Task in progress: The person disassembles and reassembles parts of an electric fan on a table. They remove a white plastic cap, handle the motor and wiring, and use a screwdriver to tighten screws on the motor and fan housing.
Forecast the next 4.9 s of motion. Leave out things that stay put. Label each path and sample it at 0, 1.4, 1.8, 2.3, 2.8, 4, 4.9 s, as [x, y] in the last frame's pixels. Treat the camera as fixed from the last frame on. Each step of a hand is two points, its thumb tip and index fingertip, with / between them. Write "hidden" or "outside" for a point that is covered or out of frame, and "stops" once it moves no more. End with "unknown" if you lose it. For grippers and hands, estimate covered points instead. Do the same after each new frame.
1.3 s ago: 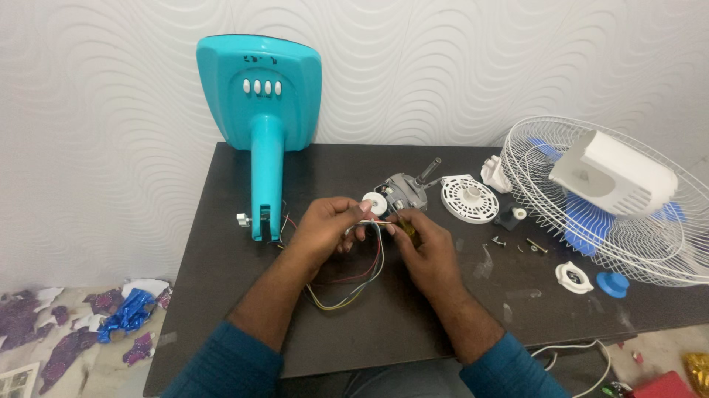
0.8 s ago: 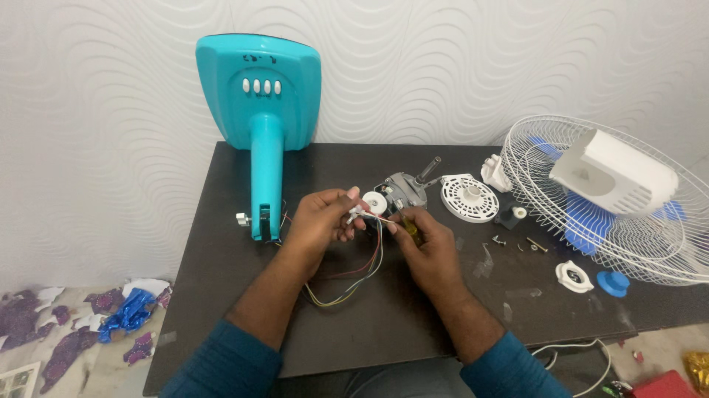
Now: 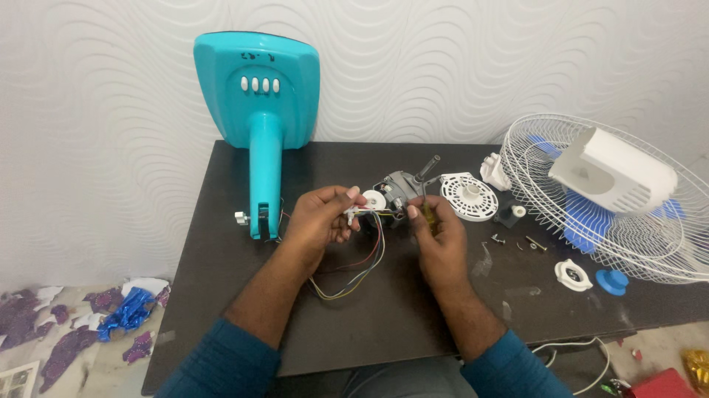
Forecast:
fan motor with wires: [393, 197] [395, 197] [392, 199] [388, 200] [377, 194] [384, 194] [388, 195]
yellow-handled screwdriver: [428, 213] [411, 224] [438, 212] [436, 202] hidden hidden [421, 191]
left hand: [353, 191]/[363, 205] [378, 221]/[381, 210] [385, 233]/[385, 220] [393, 240]/[390, 240] [375, 232]/[386, 229] [375, 214]/[378, 225] [382, 220]/[378, 231]
right hand: [410, 211]/[410, 206] [394, 224]/[396, 217] [420, 208]/[423, 197] [416, 196]/[415, 184] [386, 197]/[380, 183] [396, 212]/[387, 182] [391, 190]/[412, 171]

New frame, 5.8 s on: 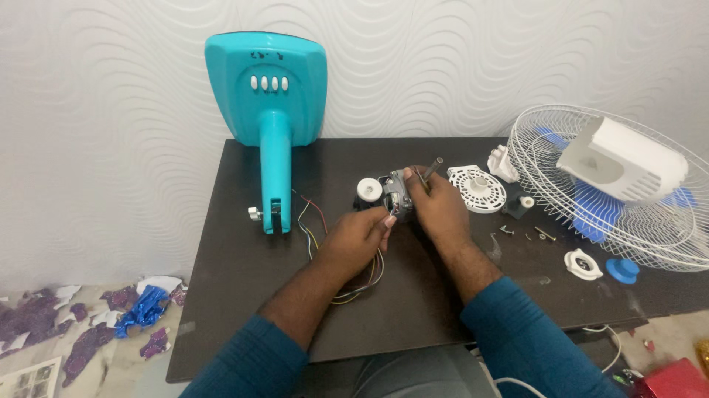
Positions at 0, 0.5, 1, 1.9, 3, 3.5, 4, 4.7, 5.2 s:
fan motor with wires: [389, 193] [389, 194] [391, 194] [397, 185] [404, 176] [405, 177] [402, 181] [411, 189] [413, 188]
left hand: [392, 218]/[384, 235] [396, 225]/[381, 239] [397, 229]/[385, 240] [387, 231]/[386, 224] [377, 220]/[376, 182] [379, 216]/[376, 204] [380, 217]/[377, 210] [351, 199]/[356, 190] [370, 224]/[370, 215]
right hand: [408, 170]/[412, 170] [408, 171]/[412, 170] [407, 168]/[411, 169] [420, 162]/[419, 176] [392, 214]/[389, 199] [394, 217]/[394, 195] [429, 191]/[428, 191] [453, 182]/[454, 179] [407, 218]/[419, 194]

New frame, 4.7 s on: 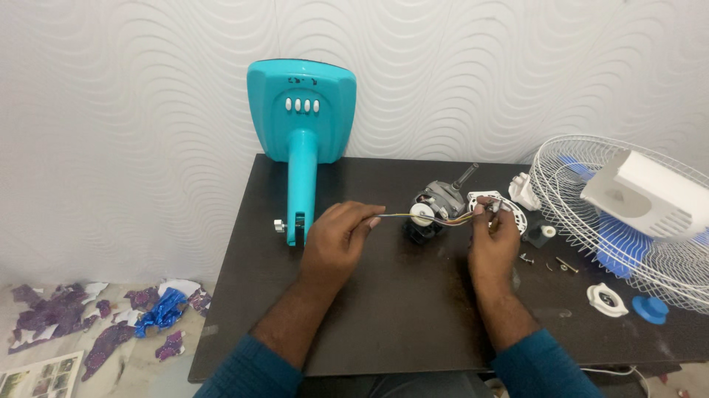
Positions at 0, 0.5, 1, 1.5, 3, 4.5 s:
fan motor with wires: [434, 210] [437, 210] [436, 211] [438, 210] [455, 178] [473, 174]
left hand: [377, 218]/[382, 209] [393, 243]/[394, 234] [400, 251]/[401, 240] [403, 249]/[399, 226] [455, 206]/[439, 161] [313, 189]/[276, 159]
right hand: [476, 206]/[478, 202] [430, 239]/[442, 216] [425, 259]/[426, 247] [457, 269]/[461, 263] [457, 277]/[453, 259] [452, 271]/[450, 258]

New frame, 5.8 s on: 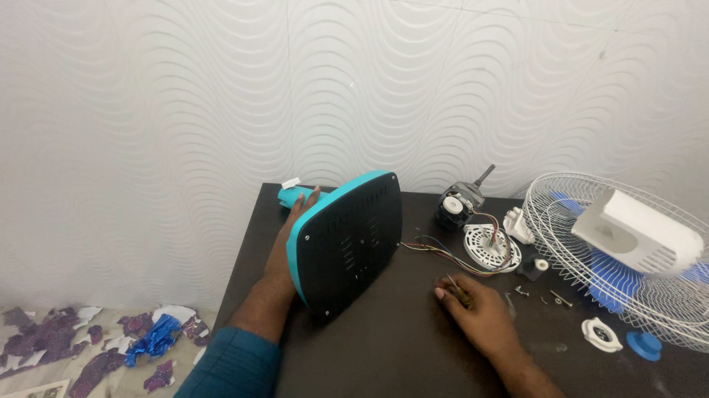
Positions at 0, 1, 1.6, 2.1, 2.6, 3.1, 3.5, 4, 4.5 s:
teal fan base with stand: [338, 238] [351, 242] [354, 239] [354, 233] [356, 231] [356, 229] [345, 221] [350, 216] [352, 216]
yellow-handled screwdriver: [459, 293] [503, 311] [568, 338] [670, 380] [477, 227] [418, 216] [384, 240] [366, 247] [356, 285]
left hand: [340, 240]/[341, 206] [332, 263]/[328, 205] [327, 255]/[323, 218] [334, 258]/[329, 233] [336, 258]/[331, 236] [338, 249]/[323, 218] [334, 244]/[309, 215] [337, 241]/[326, 214] [338, 237]/[328, 220]
right hand: [438, 292]/[441, 284] [486, 293]/[472, 287] outside/[682, 330] [670, 354]/[689, 315] [475, 212]/[471, 197] [403, 219]/[412, 192] [379, 248]/[384, 240] [366, 256]/[363, 241] [360, 296]/[362, 282]

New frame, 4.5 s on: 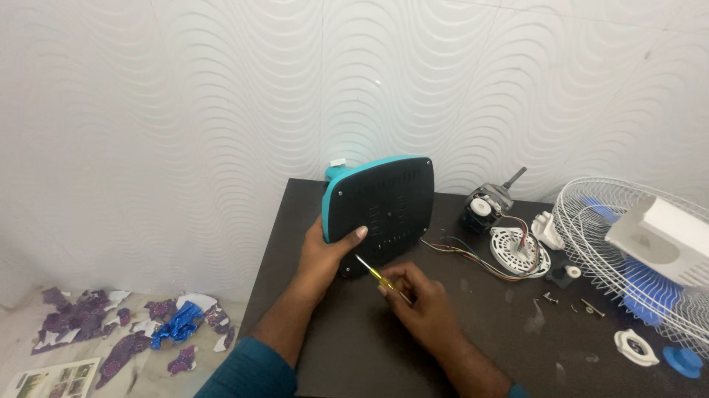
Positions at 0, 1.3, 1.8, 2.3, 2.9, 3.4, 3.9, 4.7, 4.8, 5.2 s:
teal fan base with stand: [378, 210] [367, 200] [371, 200] [373, 195] [372, 201] stops
left hand: [364, 230]/[353, 213] [359, 245]/[344, 217] [363, 244]/[347, 214] [369, 245]/[350, 218] [363, 238]/[338, 219] [359, 249]/[340, 232] [359, 246]/[339, 229] stops
right hand: [382, 289]/[385, 276] [379, 287]/[380, 278] [385, 284]/[387, 275] [387, 283]/[392, 272] [388, 285]/[390, 271] [387, 281]/[391, 273] [387, 280]/[383, 273] [385, 274]/[392, 295] [384, 276]/[391, 288] [380, 284]/[393, 284]

